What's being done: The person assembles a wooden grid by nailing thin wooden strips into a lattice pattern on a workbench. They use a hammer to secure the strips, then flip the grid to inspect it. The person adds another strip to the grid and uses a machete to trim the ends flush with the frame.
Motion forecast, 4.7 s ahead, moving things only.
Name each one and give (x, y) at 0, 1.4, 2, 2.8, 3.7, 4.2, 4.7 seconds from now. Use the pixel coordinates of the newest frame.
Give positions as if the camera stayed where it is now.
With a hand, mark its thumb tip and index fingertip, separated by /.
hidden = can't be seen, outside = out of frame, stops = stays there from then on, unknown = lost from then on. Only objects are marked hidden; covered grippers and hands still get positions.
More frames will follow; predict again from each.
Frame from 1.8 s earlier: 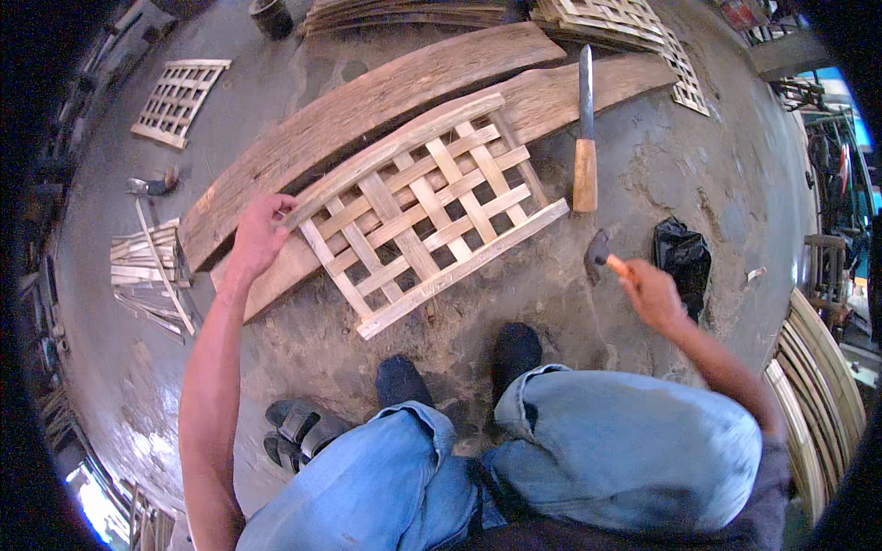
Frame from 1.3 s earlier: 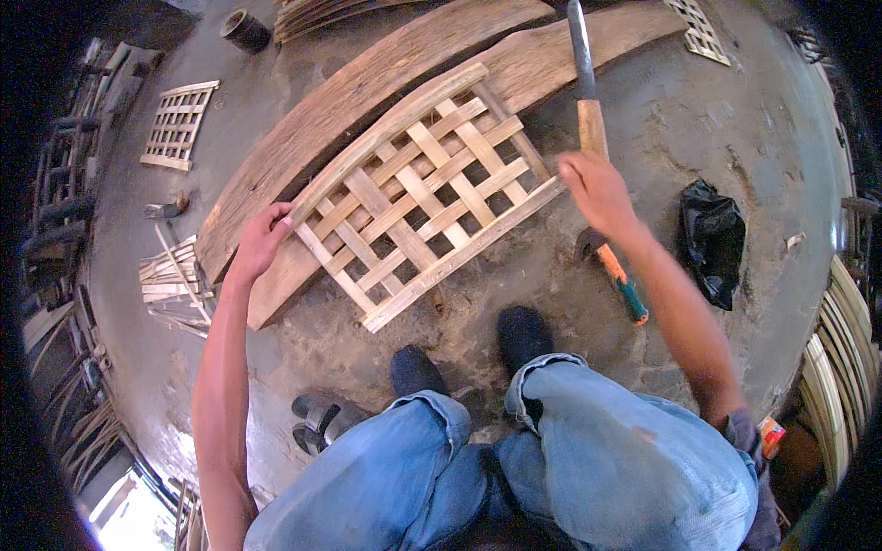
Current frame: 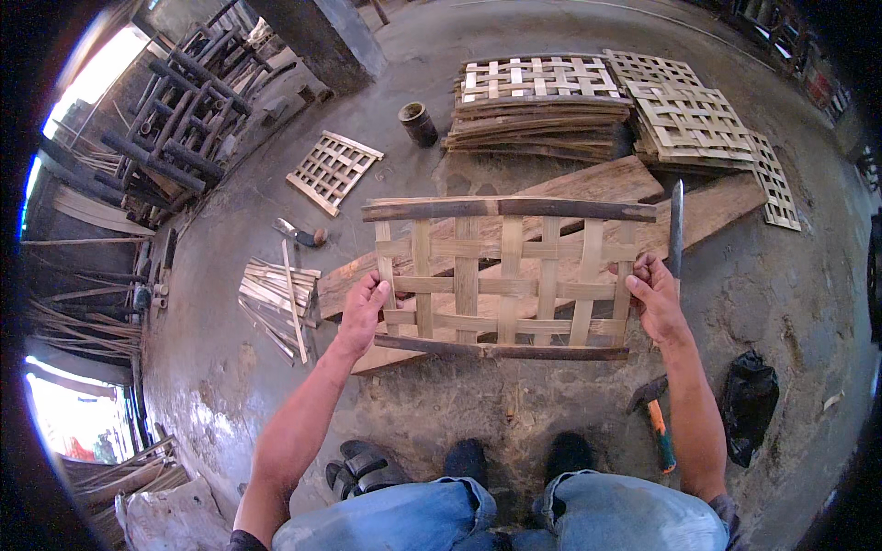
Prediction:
woven bamboo panel with edge rails: (507, 278) (498, 311) (507, 286) (537, 171) (537, 83) stops
left hand: (386, 282)/(395, 275) (378, 309)/(385, 305) (390, 291)/(400, 288) (355, 300)/(364, 296) (354, 363)/(356, 356) (363, 350)/(363, 346) (367, 348)/(370, 343)
right hand: (627, 280)/(637, 268) (720, 184)/(713, 211) (626, 331)/(619, 314) (657, 233)/(653, 217) (666, 149)/(671, 148) (684, 147)/(684, 152) (708, 124)/(706, 126)

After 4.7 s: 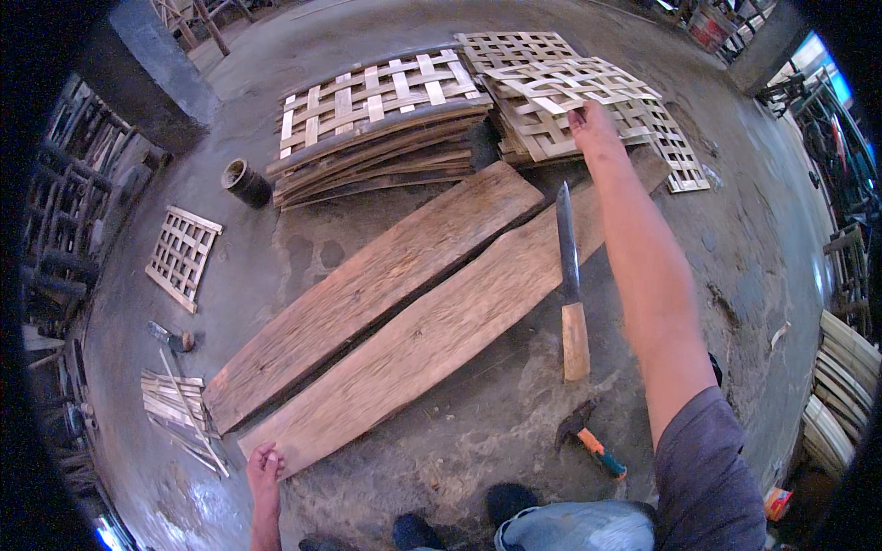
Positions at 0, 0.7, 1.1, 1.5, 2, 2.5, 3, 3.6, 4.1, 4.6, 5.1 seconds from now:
unframed woven bamboo lattice: (572, 85) (465, 212) (373, 326) (362, 326) (369, 331) stops
long bamboo strip with dark back: (190, 413) (190, 413) (190, 413) (190, 413) (190, 413) (183, 408) (320, 344) (434, 470) (479, 430) (467, 432) (470, 437)
left hand: (271, 455)/(272, 446) (274, 445)/(276, 433) (299, 392)/(301, 379) (297, 382)/(302, 371) (242, 411)/(238, 405) (218, 450)/(215, 452) (363, 470)/(358, 452) (200, 419)/(201, 422) (210, 413)/(215, 415) (200, 442)/(209, 434) (207, 403)/(193, 409)
right hand: (585, 99)/(583, 102) (493, 302)/(497, 289) (399, 414)/(400, 409) (485, 267)/(485, 252) (513, 360)/(511, 348) (489, 471)/(486, 463) (355, 456)/(354, 450) (506, 509)/(514, 500) (531, 490)/(539, 477) (520, 492)/(527, 481) (521, 494)/(530, 481)

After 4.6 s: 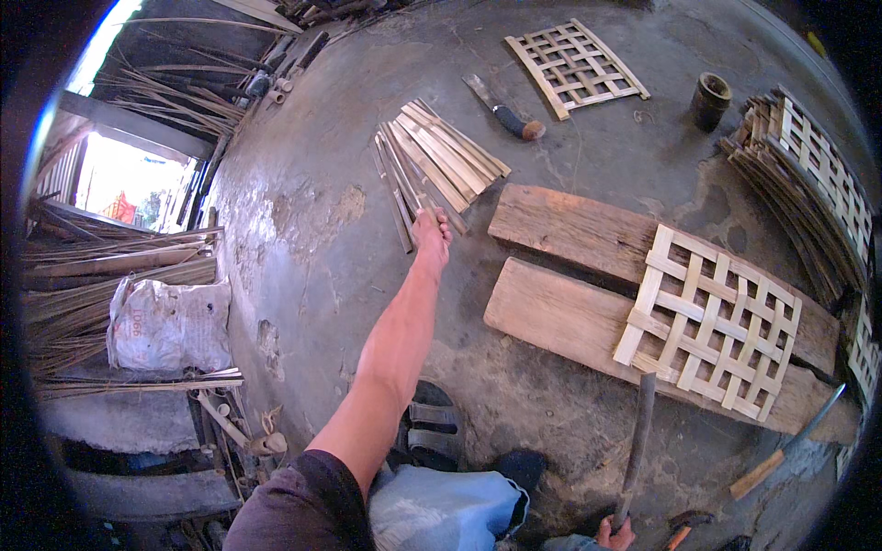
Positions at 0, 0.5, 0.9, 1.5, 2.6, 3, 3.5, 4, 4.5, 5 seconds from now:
long bamboo strip with dark back: (639, 448) (633, 451) (633, 449) (631, 449) (605, 376) (596, 399) (628, 412) (639, 467) (639, 463) (593, 459)
long pale bamboo strip: hidden hidden (438, 159) (434, 159) (409, 78) (740, 433) (703, 453) (762, 462) (771, 466) (742, 407)
left hand: (418, 207)/(437, 210) (471, 190)/(444, 178) (453, 193)/(451, 193) (459, 188)/(440, 189) (413, 181)/(428, 177) (594, 480)/(593, 468) (560, 395)/(576, 386) (565, 420)/(584, 419) (575, 430)/(591, 425) (541, 423)/(548, 416)
right hand: (601, 521)/(609, 517) (598, 522)/(608, 518) (599, 521)/(609, 519) (599, 520)/(609, 518) (658, 448)/(673, 430) (675, 462)/(674, 442) (671, 505)/(647, 498) (724, 496)/(710, 488) (734, 494)/(724, 481) (714, 479)/(726, 460)

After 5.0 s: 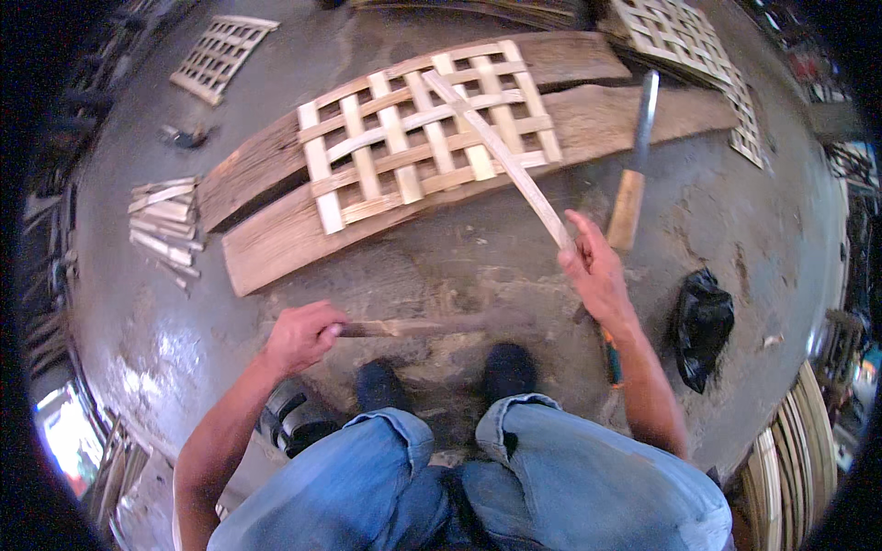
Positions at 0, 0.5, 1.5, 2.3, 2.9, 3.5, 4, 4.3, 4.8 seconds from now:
unframed woven bamboo lattice: (427, 129) (427, 129) (427, 129) (427, 129) (427, 129) (424, 126) (415, 112) (425, 108) (424, 112)
long bamboo strip with dark back: (420, 326) (438, 350) (455, 349) stops
long pale bamboo strip: (507, 163) (384, 229) (402, 272) (411, 186) (412, 242) (422, 247) (416, 205) (427, 174) (428, 174)
left hand: (340, 333)/(343, 322) (381, 357)/(379, 337) (329, 279)/(334, 267) (368, 281)/(377, 266) (227, 257)/(251, 242) (318, 174)/(316, 181) (292, 156)/(300, 159) (297, 146)/(306, 149) (289, 153)/(299, 156)
right hand: (564, 250)/(565, 224) (461, 253)/(450, 210) (502, 252)/(496, 238) (579, 208)/(545, 200) (538, 245)/(530, 236) (543, 253)/(536, 243) (537, 194)/(541, 187) (545, 161)/(548, 158) (580, 130)/(570, 127)

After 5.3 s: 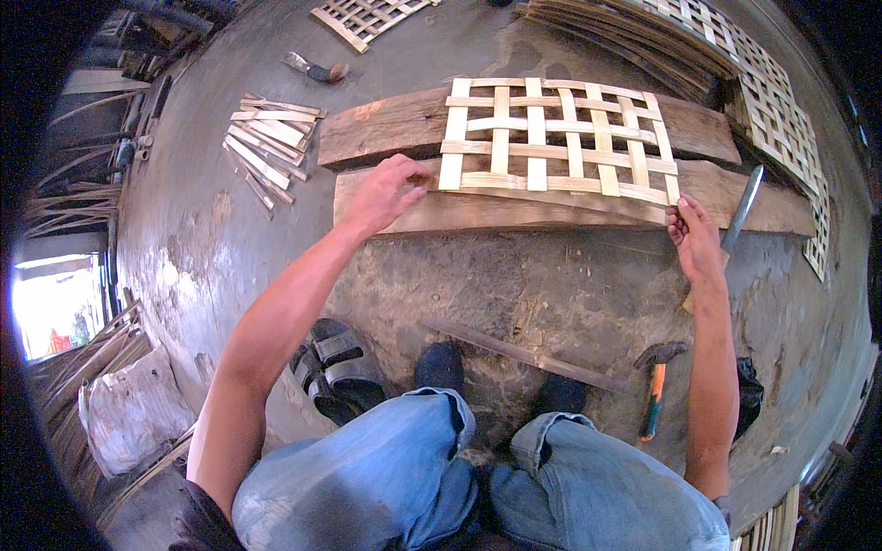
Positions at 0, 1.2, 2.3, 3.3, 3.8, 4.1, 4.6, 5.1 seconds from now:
left hand: (420, 195)/(422, 174) (424, 207)/(424, 189) (425, 198)/(425, 181) (431, 188)/(430, 173) (435, 191)/(434, 174) (437, 190)/(436, 176) (437, 191)/(437, 176) (442, 188)/(442, 171)
right hand: (682, 201)/(676, 194) (659, 225)/(660, 208) (659, 185)/(657, 193) (666, 193)/(666, 195) stops

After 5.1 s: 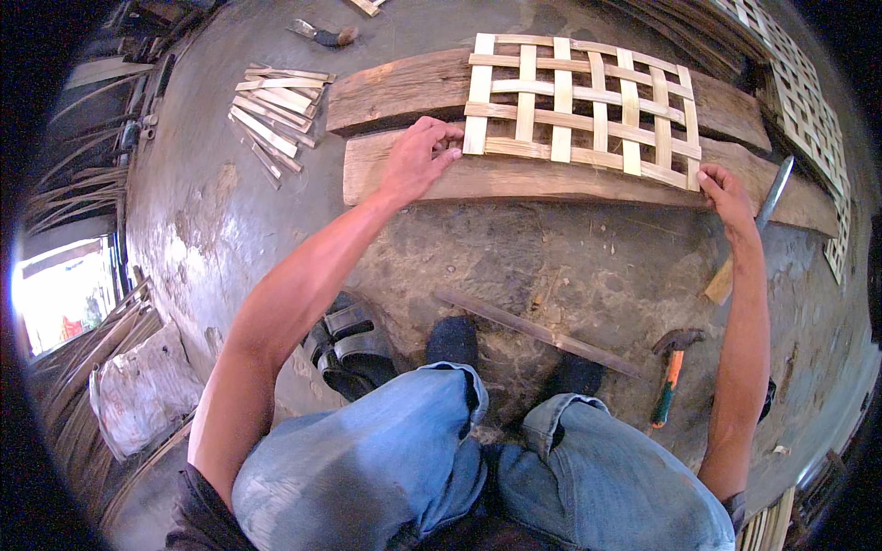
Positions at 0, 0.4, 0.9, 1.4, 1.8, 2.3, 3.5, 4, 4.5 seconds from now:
left hand: (458, 154)/(459, 136) (458, 156)/(460, 132) (451, 160)/(451, 137) (454, 159)/(453, 135) (459, 154)/(453, 133) (456, 156)/(454, 132) (454, 138)/(457, 127) (459, 136)/(457, 131) (445, 139)/(448, 123)
right hand: (698, 173)/(696, 171) (701, 172)/(698, 170) (696, 197)/(700, 181) (689, 193)/(695, 176) (691, 192)/(696, 175) (696, 185)/(698, 173) (695, 166)/(693, 163) stops

